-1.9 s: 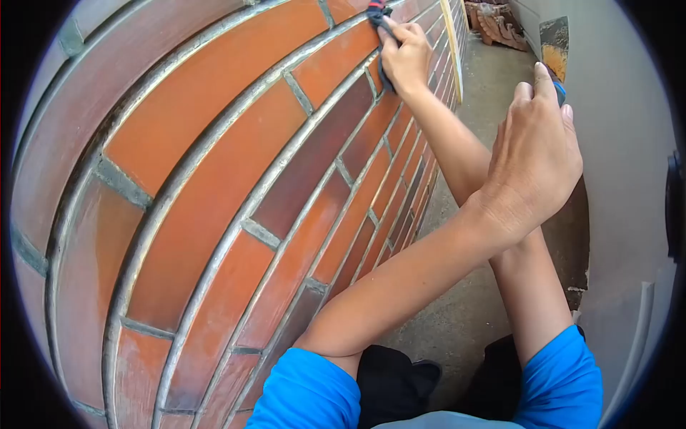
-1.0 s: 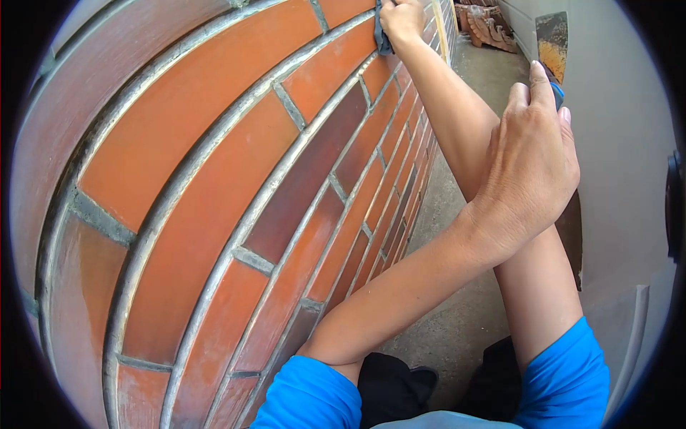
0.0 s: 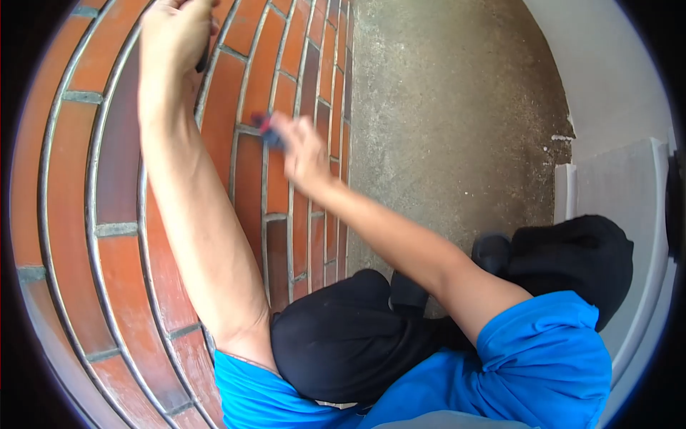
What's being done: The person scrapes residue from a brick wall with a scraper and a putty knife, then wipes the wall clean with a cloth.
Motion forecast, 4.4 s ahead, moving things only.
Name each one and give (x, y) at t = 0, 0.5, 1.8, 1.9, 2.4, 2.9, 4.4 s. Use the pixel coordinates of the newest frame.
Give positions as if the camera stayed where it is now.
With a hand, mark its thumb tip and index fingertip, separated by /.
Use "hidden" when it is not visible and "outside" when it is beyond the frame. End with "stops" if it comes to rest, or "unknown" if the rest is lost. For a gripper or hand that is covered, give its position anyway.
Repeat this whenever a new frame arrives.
putty knife with blue and black handle: (204, 38) (297, 53) (318, 92) (315, 87) (316, 93) (317, 88) (286, 33)
dark grey cloth with red patch: (270, 133) (302, 128) (336, 111) (334, 109) (332, 111) (331, 107) (320, 137)
left hand: outside (292, 71)/(285, 44) (322, 103)/(335, 103) (319, 100)/(330, 101) (322, 102)/(327, 98) (322, 99)/(327, 97) (299, 35)/(286, 23)
right hand: (284, 142)/(275, 123) (308, 147)/(308, 121) (321, 102)/(320, 107) (316, 98)/(317, 105) (322, 102)/(321, 106) (320, 94)/(320, 101) (325, 144)/(327, 135)

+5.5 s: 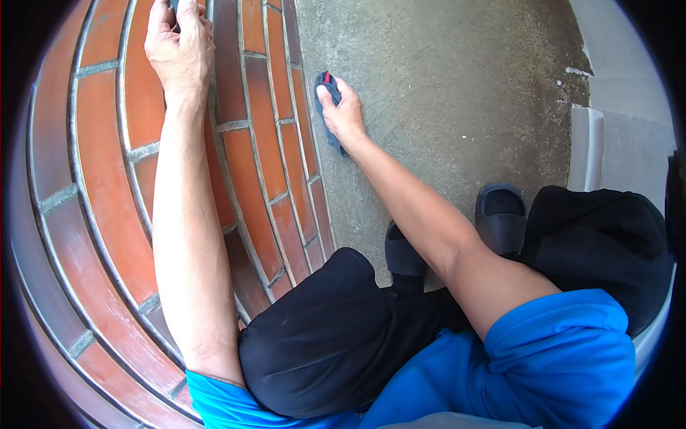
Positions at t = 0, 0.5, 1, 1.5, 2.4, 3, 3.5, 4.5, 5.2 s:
putty knife with blue and black handle: (175, 3) (178, 23) hidden hidden outside outside outside outside outside
dark grey cloth with red patch: (328, 105) (307, 91) (311, 115) (321, 177) (309, 46) (296, 12) (298, 54) (303, 20) (296, 24)
right hand: (320, 90)/(326, 80) (305, 80)/(302, 69) (306, 106)/(305, 94) (321, 173)/(319, 164) (308, 23)/(312, 13) outside (299, 43)/(293, 36) (301, 0)/outside (292, 7)/outside

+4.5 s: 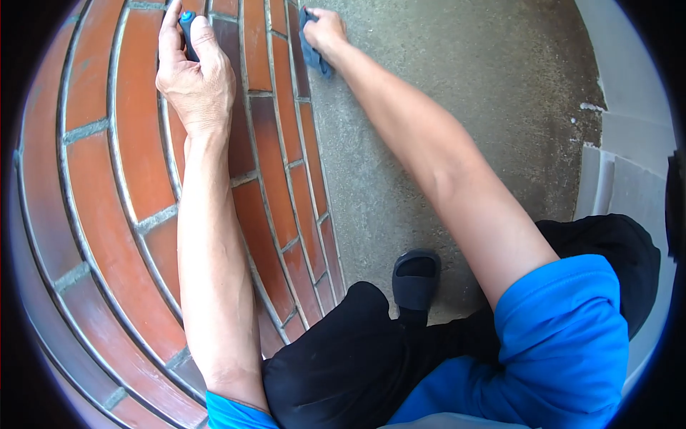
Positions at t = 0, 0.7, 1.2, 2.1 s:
dark grey cloth with red patch: (311, 47) (303, 50) (315, 87) (287, 160)
right hand: (308, 25)/(306, 11) (298, 31)/(296, 18) (317, 62)/(308, 47) (298, 170)/(282, 153)

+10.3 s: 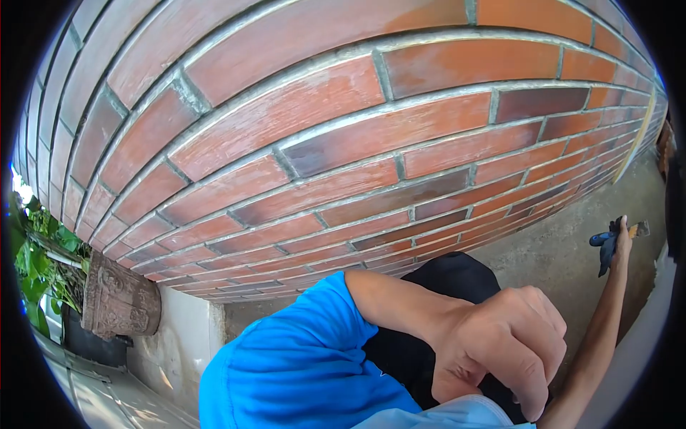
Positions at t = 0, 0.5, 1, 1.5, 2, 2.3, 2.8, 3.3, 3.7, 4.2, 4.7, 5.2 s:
putty knife with blue and black handle: (620, 235) (622, 238) (623, 237) (622, 227) (618, 199) (618, 193) (607, 218) (618, 222) (610, 198) (624, 259) (604, 282) (613, 296)
dark grey cloth with red patch: (608, 247) (611, 252) (611, 252) (613, 241) (614, 212) (611, 209) (614, 244) (625, 247) (603, 229) (592, 273) (581, 304) (589, 319)
left hand: (468, 424)/(517, 409) outside/(479, 403) outside/(478, 398) (517, 411)/(507, 382) (586, 256)/(571, 161) (561, 288)/(576, 230) (588, 218)/(583, 196) (651, 228)/(641, 233) (614, 217)/(611, 218) (599, 279)/(598, 274) (596, 300)/(595, 285) (603, 314)/(604, 297)
right hand: (623, 213)/(617, 217) (626, 218)/(620, 224) (626, 217)/(622, 222) (632, 203)/(623, 206) (627, 161)/(613, 163) (622, 155)/(610, 163) (629, 171)/(621, 172) unknown

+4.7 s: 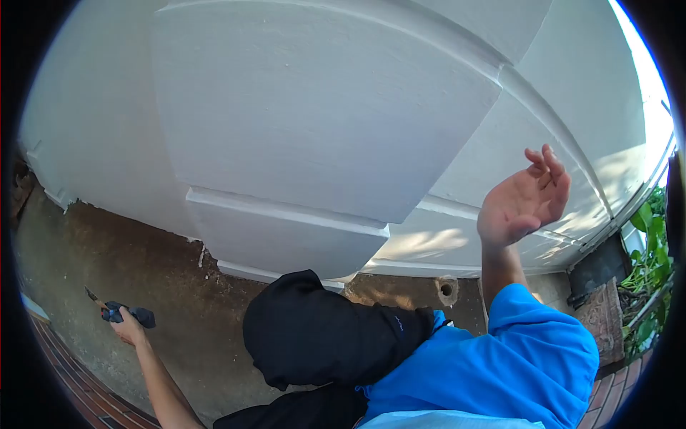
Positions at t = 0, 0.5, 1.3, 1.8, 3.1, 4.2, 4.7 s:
putty knife with blue and black handle: (105, 307) (104, 291) (100, 328) hidden (219, 355) (277, 411) (324, 420)
dark grey cloth with red patch: (135, 315) (134, 300) (127, 335) (101, 343) (242, 341) (302, 403) (342, 410)
left hand: (120, 304)/(114, 313) (121, 290)/(112, 298) (113, 328)/(111, 338) (86, 332)/(88, 341) (228, 344)/(231, 348) (292, 402)/(281, 396) (339, 410)/(324, 409)
right hand: (533, 233)/(571, 181) (436, 335)/(406, 279) (222, 321)/(203, 313) (239, 313)/(216, 310) (319, 390)/(281, 382) (267, 370)/(258, 376) (306, 395)/(306, 398)

